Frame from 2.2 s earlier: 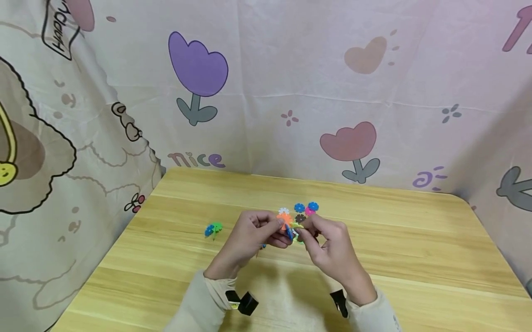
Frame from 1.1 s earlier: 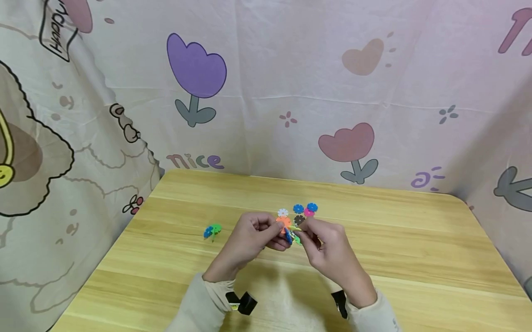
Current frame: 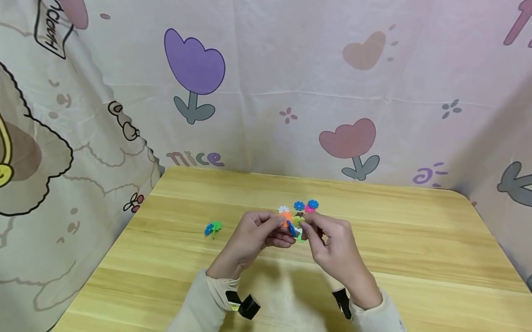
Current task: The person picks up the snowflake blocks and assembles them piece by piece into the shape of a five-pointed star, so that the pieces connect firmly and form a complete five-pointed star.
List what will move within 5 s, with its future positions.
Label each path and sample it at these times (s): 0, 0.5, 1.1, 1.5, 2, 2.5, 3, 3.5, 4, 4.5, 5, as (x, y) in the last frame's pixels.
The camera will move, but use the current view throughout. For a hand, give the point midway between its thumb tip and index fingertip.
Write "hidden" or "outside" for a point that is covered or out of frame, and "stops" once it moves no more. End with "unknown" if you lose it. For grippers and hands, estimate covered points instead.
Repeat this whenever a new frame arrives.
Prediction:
orange and blue snowflake block assembly: (288, 220) (288, 221) (288, 222) (255, 215) (242, 213) (253, 216) stops
yellow snowflake block: (298, 220) (298, 220) (294, 223) (263, 217) (245, 219) (255, 223) (258, 222) (258, 222) hidden hidden hidden
left hand: (282, 226) (283, 225) (283, 229) (249, 221) (234, 213) (246, 214) (245, 212) (308, 268) (272, 237) (268, 235) (283, 236)
right hand: (296, 230) (295, 230) (292, 228) (293, 225) (302, 220) (305, 218) (309, 217) (310, 231) (299, 231) (295, 232) (292, 235)

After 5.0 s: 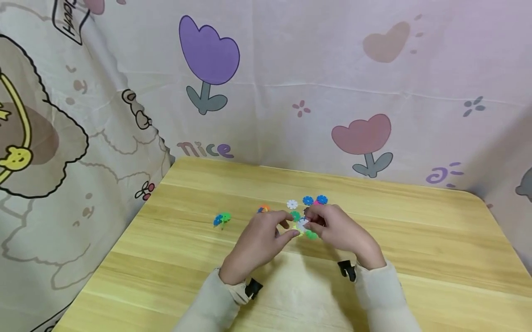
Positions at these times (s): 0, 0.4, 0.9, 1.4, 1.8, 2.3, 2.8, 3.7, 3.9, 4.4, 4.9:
white snowflake block: (303, 224) (298, 228) (293, 225) (300, 231) (294, 219) (293, 214) (291, 220) (284, 216) (285, 216) (287, 216) (293, 218)
light green snowflake block: (312, 234) (312, 234) (312, 234) (315, 228) (313, 214) (310, 209) (299, 215) (292, 214) (293, 213) (296, 214) (301, 215)
left hand: (294, 230) (293, 232) (288, 227) (294, 232) (288, 218) (286, 211) (284, 217) (280, 211) (281, 210) (283, 211) (290, 214)
right hand: (302, 230) (308, 229) (307, 234) (310, 233) (308, 221) (307, 215) (298, 222) (288, 219) (289, 218) (293, 220) (301, 213)

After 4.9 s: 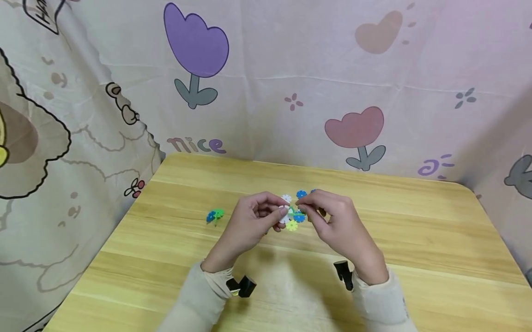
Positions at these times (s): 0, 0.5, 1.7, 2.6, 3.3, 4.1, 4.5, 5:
right hand: (294, 210) (300, 216) (295, 218) (294, 221) (294, 221) (294, 216) (292, 218) (292, 222)

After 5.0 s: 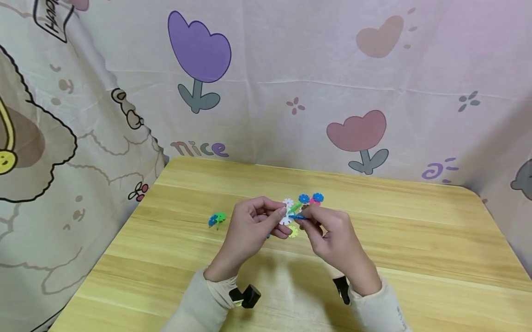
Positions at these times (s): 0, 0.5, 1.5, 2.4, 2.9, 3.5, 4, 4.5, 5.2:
white snowflake block: (286, 218) (287, 220) (285, 219) (285, 219) (268, 227) (238, 252) stops
light green snowflake block: (295, 208) (296, 209) (295, 210) (295, 210) (279, 225) (245, 259) (243, 258) (242, 261) (239, 261)
blue snowflake block: (296, 217) (298, 218) (297, 219) (296, 218) (274, 234) (238, 264) (234, 261) stops
left hand: (281, 212) (283, 215) (282, 214) (281, 212) (266, 221) (236, 247) (235, 250) (233, 247) (243, 210)
right hand: (293, 225) (296, 225) (295, 229) (295, 228) (303, 229) (315, 220) (317, 218) (322, 215) (313, 210)

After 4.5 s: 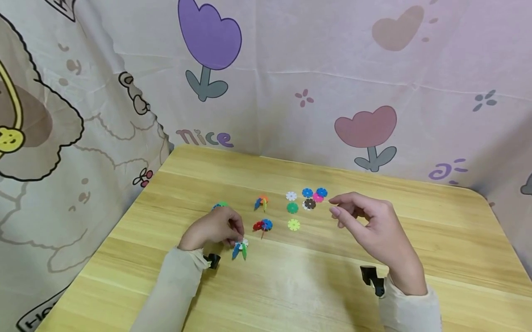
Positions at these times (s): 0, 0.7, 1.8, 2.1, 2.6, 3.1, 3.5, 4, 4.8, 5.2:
pink snowflake block: (318, 197) (318, 197) (319, 205) (320, 207) (320, 209) (321, 211) (294, 214) (264, 205) stops
left hand: (236, 238) (248, 201) (232, 199) (235, 199) (235, 199) (246, 203) (289, 220) (264, 209) (267, 202) (263, 202)
right hand: (328, 210) (317, 205) (315, 209) (315, 210) (319, 211) (321, 214) (296, 218) (319, 205) (305, 207) (305, 215)

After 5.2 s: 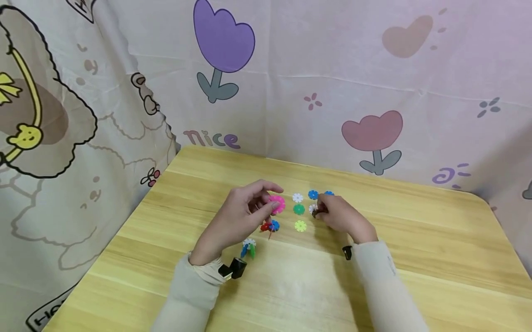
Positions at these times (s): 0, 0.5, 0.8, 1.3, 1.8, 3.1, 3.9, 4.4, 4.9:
pink snowflake block: (277, 204) (289, 206) (290, 204) (292, 209) (291, 212) (283, 203) (286, 208) (285, 205) (283, 198)
brown snowflake block: (318, 211) (304, 204) (305, 202) (303, 206) (301, 207) (296, 199) (296, 198) (291, 193) (281, 185)
yellow snowflake block: (300, 226) (300, 226) (300, 226) (300, 226) (300, 226) (301, 224) (299, 229) (318, 205) (315, 202)
left hand: (276, 202) (287, 204) (287, 201) (289, 205) (290, 205) (281, 197) (281, 201) (278, 200) (273, 196)
right hand: (313, 216) (301, 210) (301, 209) (300, 212) (297, 211) (298, 226) (296, 231) (313, 209) (314, 207)

